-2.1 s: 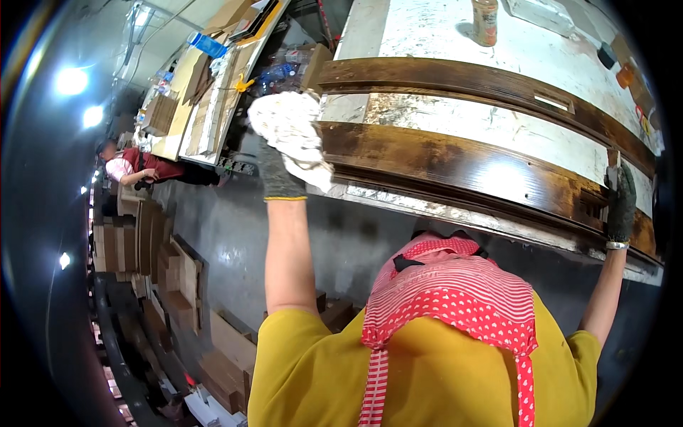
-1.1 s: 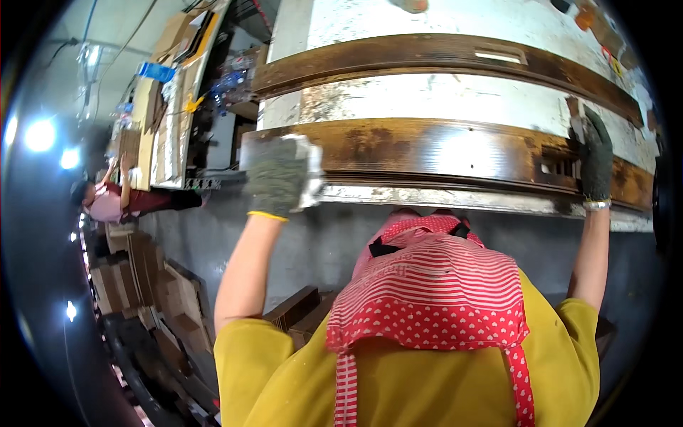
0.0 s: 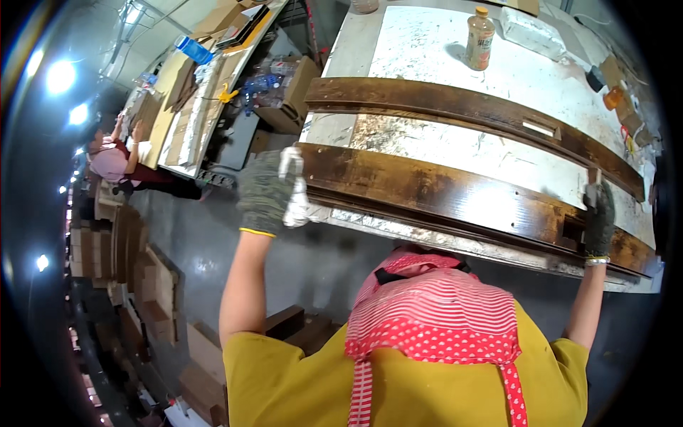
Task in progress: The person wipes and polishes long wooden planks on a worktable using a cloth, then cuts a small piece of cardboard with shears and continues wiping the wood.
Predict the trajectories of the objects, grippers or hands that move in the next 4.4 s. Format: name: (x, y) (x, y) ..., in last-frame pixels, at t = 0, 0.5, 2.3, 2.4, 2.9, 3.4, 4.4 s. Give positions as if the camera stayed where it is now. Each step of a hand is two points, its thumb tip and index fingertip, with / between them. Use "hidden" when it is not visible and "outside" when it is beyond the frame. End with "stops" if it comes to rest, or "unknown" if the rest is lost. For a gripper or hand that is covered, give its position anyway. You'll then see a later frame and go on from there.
white wiping cloth: (295, 187) (349, 171) (356, 208) (453, 229) (467, 224) (569, 246) (571, 257)
left hand: (298, 169)/(288, 163) (353, 183)/(352, 169) (403, 175)/(392, 162) (486, 201)/(478, 185) (501, 196)/(489, 182) (590, 237)/(591, 228) (583, 228)/(576, 219)
right hand: (598, 194)/(596, 179) (324, 132)/(324, 124) (543, 201)/(547, 198) (537, 203)/(540, 197) (604, 223)/(603, 220) (604, 224)/(604, 221) (654, 250)/(654, 249)

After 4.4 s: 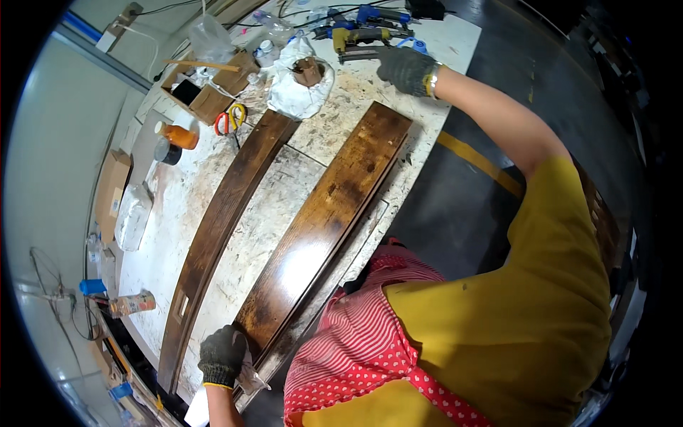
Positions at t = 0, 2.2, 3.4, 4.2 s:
white wiping cloth: (249, 374) (322, 234) (252, 390) (262, 394)
small folded sandpaper pad: hidden (379, 85) (395, 67) (394, 61)
long stained wooden plank with slot: (304, 246) (304, 246) (294, 295) (268, 306)
left hand: (240, 336)/(233, 337) (317, 230)/(306, 219) (228, 361)/(222, 360) (228, 374)/(219, 373)
right hand: (384, 82)/(384, 80) (389, 79)/(378, 78) (408, 66)/(392, 73) (403, 60)/(386, 74)

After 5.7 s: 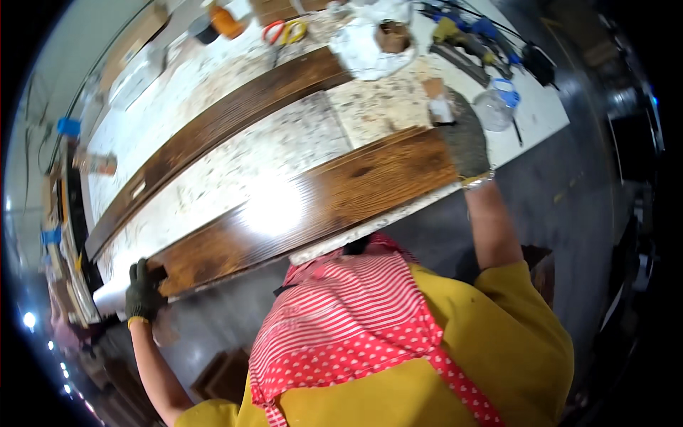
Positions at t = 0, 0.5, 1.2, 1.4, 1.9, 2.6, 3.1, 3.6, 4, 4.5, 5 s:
white wiping cloth: (162, 326) (130, 242) (344, 59) (363, 62) (351, 59) (351, 62) (351, 77) (371, 79) (373, 78) (374, 72) (329, 53)
small folded sandpaper pad: (438, 100) (454, 117) (440, 83) (432, 62) (419, 47) (396, 29) (393, 33) (400, 37) (397, 37) (397, 37) (449, 74)
long stained wooden plank with slot: (272, 219) (316, 191) stops
left hand: (162, 298)/(143, 258) (112, 207)/(112, 191) (372, 23)/(349, 29) (385, 33)/(365, 36) (364, 31)/(357, 31) (348, 39)/(348, 34) (349, 44)/(359, 44) (358, 43)/(358, 42) (365, 37)/(365, 43) (363, 28)/(361, 39) (344, 17)/(335, 14)
right hand: (435, 111)/(442, 92) (468, 117)/(454, 109) (453, 84)/(445, 79) (433, 59)/(427, 53) (418, 49)/(418, 44) (404, 37)/(405, 24) (413, 29)/(405, 26) (408, 28)/(400, 27) (406, 28)/(402, 27) (406, 30)/(403, 28) (470, 88)/(451, 70)

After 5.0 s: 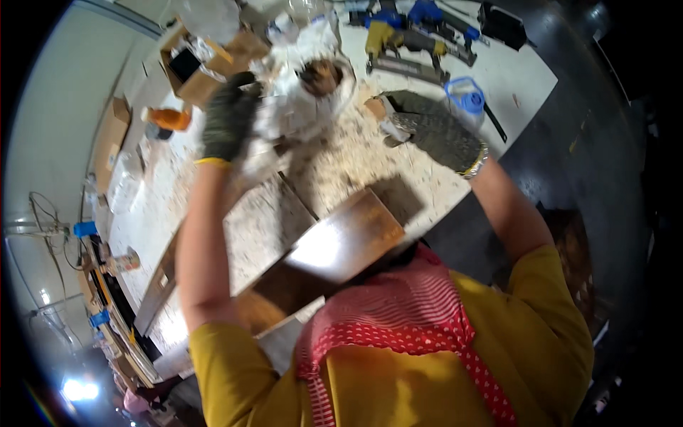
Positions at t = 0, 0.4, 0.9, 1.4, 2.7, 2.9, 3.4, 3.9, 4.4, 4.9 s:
white wiping cloth: (267, 133) (218, 341) (223, 344) (221, 338) (179, 365) (186, 361) (188, 358) (188, 357) (177, 365) (175, 367)
small folded sandpaper pad: (385, 117) (392, 178) (430, 242) (397, 255) (290, 312) (321, 305) (308, 316) (280, 325) (241, 341) (205, 365)
long stained wooden plank with slot: (293, 272) (293, 272) (291, 274) (280, 284) (247, 273) (250, 281) (244, 284) (234, 299) (224, 309) (226, 302)
left hand: (264, 92)/(257, 88) (214, 309)/(207, 296) (225, 315)/(219, 304) (228, 312)/(221, 298) (161, 344)/(159, 340) (167, 345)/(163, 339) (170, 346)/(166, 341) (170, 346)/(168, 342) (157, 353)/(155, 348) (160, 353)/(159, 348)
right hand: (412, 127)/(390, 107) (404, 188)/(385, 162) (442, 249)/(433, 229) (396, 268)/(406, 244) (295, 319)/(294, 310) (314, 307)/(318, 301) (301, 313)/(301, 311) (276, 325)/(274, 322) (241, 342)/(238, 338) (211, 368)/(206, 363)

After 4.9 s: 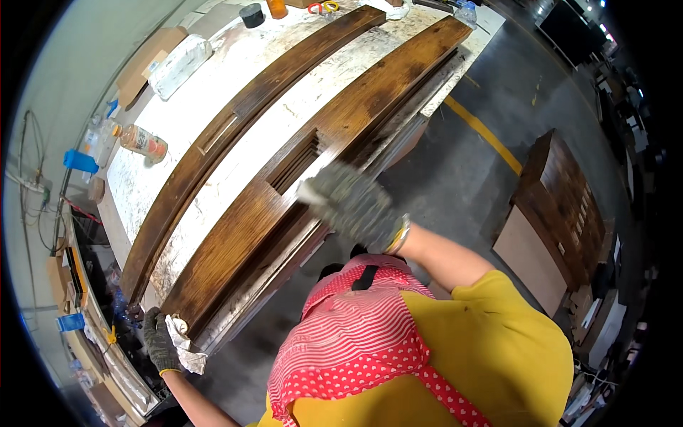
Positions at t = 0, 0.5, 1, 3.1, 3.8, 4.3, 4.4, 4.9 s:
white wiping cloth: (184, 344) (182, 342) (171, 356) (161, 366) (213, 380) (209, 375) (209, 375) (200, 365)
small folded sandpaper pad: (311, 193) (330, 162) (263, 243) (165, 356) (153, 364) (136, 327) (139, 331) (148, 328)
long stained wooden plank with slot: (320, 139) (289, 176) (281, 173) (281, 198) (307, 160) stops
left hand: (159, 317)/(157, 310) (159, 315)/(156, 309) (151, 325)/(147, 315) (157, 346)/(150, 329) (201, 366)/(191, 347) (200, 364)/(189, 348) (199, 364)/(190, 349) (199, 367)/(195, 356)
right hand: (325, 193)/(318, 180) (337, 177)/(336, 154) (274, 249)/(267, 228) (176, 371)/(167, 362) (156, 359)/(151, 359) (138, 327)/(134, 323) (141, 334)/(138, 325) (151, 329)/(149, 321)

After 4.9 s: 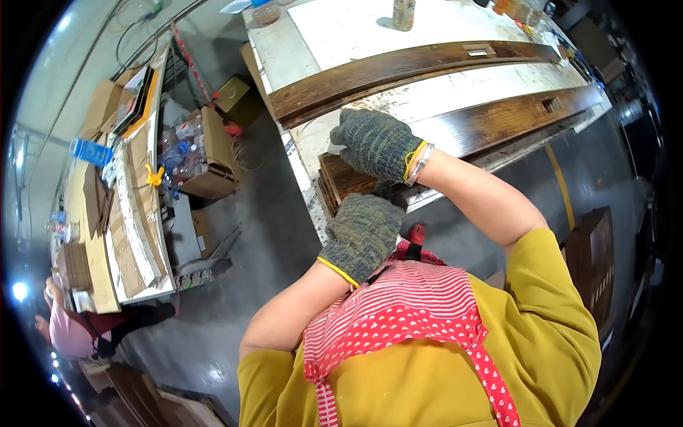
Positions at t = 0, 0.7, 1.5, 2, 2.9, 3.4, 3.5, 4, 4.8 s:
white wiping cloth: (412, 221) (419, 190) (516, 136) (520, 134) (563, 117) (570, 117) (568, 116) (585, 104) (597, 109)
small folded sandpaper pad: (335, 147) (454, 107) (525, 92) (550, 89) hidden hidden hidden (592, 80) (606, 108)
left hand: (398, 227)/(394, 211) (448, 149)/(439, 141) (527, 123)/(520, 119) (523, 120)/(514, 118) (564, 109)/(559, 108) (566, 109)/(560, 110) (565, 109)/(560, 112) (579, 86)/(576, 87) (598, 107)/(597, 100)
right hand: (346, 150)/(346, 139) (460, 108)/(459, 105) (544, 95)/(542, 91) (554, 91)/(552, 88) (574, 88)/(572, 86) (591, 87)/(589, 86) (591, 86)/(589, 84) (593, 83)/(591, 77) (609, 111)/(606, 107)

